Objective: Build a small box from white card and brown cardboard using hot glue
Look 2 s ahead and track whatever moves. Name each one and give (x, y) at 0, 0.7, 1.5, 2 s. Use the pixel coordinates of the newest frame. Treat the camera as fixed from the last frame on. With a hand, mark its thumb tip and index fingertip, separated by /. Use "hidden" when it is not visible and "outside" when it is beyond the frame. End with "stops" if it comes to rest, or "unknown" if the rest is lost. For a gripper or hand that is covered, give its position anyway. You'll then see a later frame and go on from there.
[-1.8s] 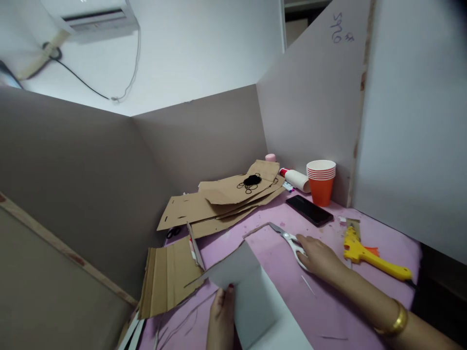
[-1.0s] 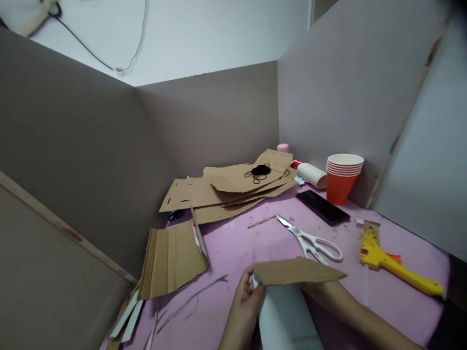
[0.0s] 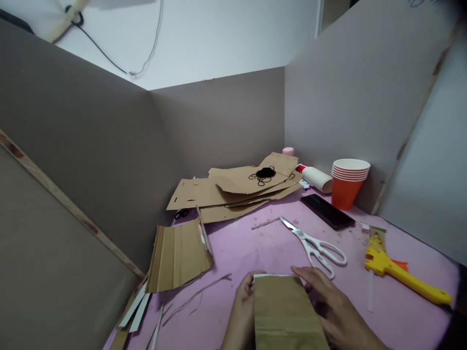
folded brown and white cardboard strip: (286, 311) (285, 296) (300, 283) (294, 287)
left hand: (275, 285)/(267, 279) (261, 263)/(266, 255) (271, 320)/(275, 268) (269, 348)/outside
right hand: (301, 303)/(289, 273) (303, 296)/(286, 276) (348, 321)/(315, 285) (331, 329)/(313, 312)

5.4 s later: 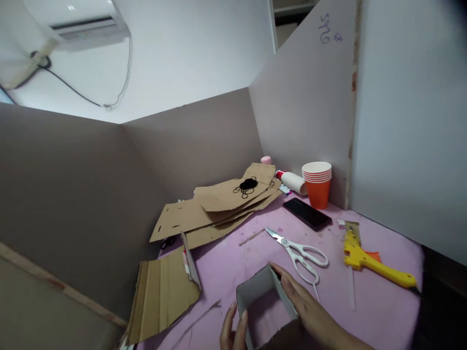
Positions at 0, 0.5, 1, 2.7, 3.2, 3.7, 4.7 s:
folded brown and white cardboard strip: (266, 303) (266, 311) (272, 315) (282, 307) (278, 303) (274, 299) (280, 304)
right hand: (281, 273)/(269, 265) (279, 349)/(269, 337) (282, 343)/(275, 349) (299, 274)/(285, 254) unknown

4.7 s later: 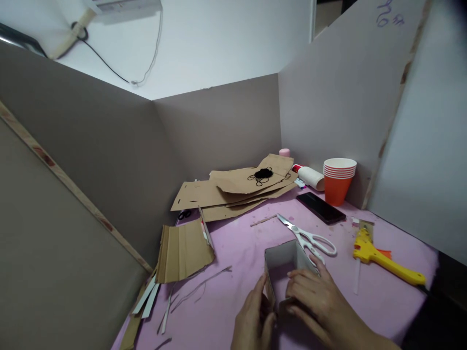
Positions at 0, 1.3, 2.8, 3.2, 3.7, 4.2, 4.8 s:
folded brown and white cardboard strip: (285, 272) (285, 266) (285, 272) (285, 275) (278, 279) (276, 271) (240, 215)
left hand: (267, 319)/(264, 278) (278, 295)/(286, 294) (277, 310)/(284, 299) (273, 309)/(289, 305) (280, 309)/(287, 317) (279, 314)/(281, 321) (232, 222)/(230, 227)
right hand: (293, 299)/(290, 307) (292, 292)/(284, 292) (307, 314)/(322, 267) (300, 299)/(294, 287) (296, 304)/(295, 299) (293, 302)/(287, 293) (277, 248)/(275, 233)

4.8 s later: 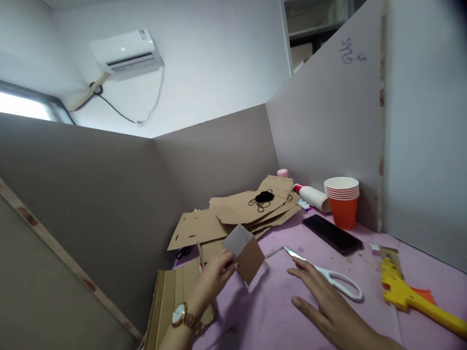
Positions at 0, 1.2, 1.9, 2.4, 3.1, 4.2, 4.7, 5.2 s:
folded brown and white cardboard strip: (244, 254) (234, 261) (239, 261) (238, 263) (242, 258) (246, 264) stops
thin short cardboard offcut: (274, 253) (261, 262) (279, 246) stops
left hand: (236, 264)/(234, 271) (225, 268)/(223, 279) (231, 287)/(240, 262) (234, 277)/(241, 273) (235, 271)/(237, 275) (234, 235)/(235, 231) (240, 238)/(241, 233) (241, 238)/(242, 235)
right hand: (292, 299)/(287, 275) (264, 257)/(264, 257) (244, 268)/(242, 269) (245, 267)/(243, 270) (254, 312)/(244, 296) (255, 293)/(264, 247) stops

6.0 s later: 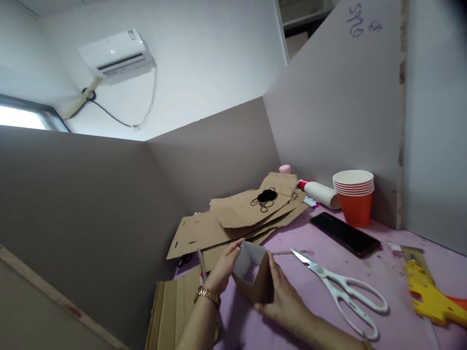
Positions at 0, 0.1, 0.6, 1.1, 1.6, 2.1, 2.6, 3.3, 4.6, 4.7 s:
left hand: (243, 247)/(244, 239) (243, 247)/(245, 240) (243, 245)/(244, 240) (259, 265)/(243, 239) (262, 270)/(249, 241) (262, 270)/(249, 240) (259, 282)/(247, 240) stops
right hand: (263, 306)/(269, 252) (262, 306)/(269, 252) (261, 305)/(269, 253) (262, 307)/(269, 253) (261, 312)/(269, 253) (267, 313)/(270, 256) (268, 309)/(269, 256) (259, 301)/(273, 254) (272, 315)/(270, 260) (273, 313)/(270, 261)

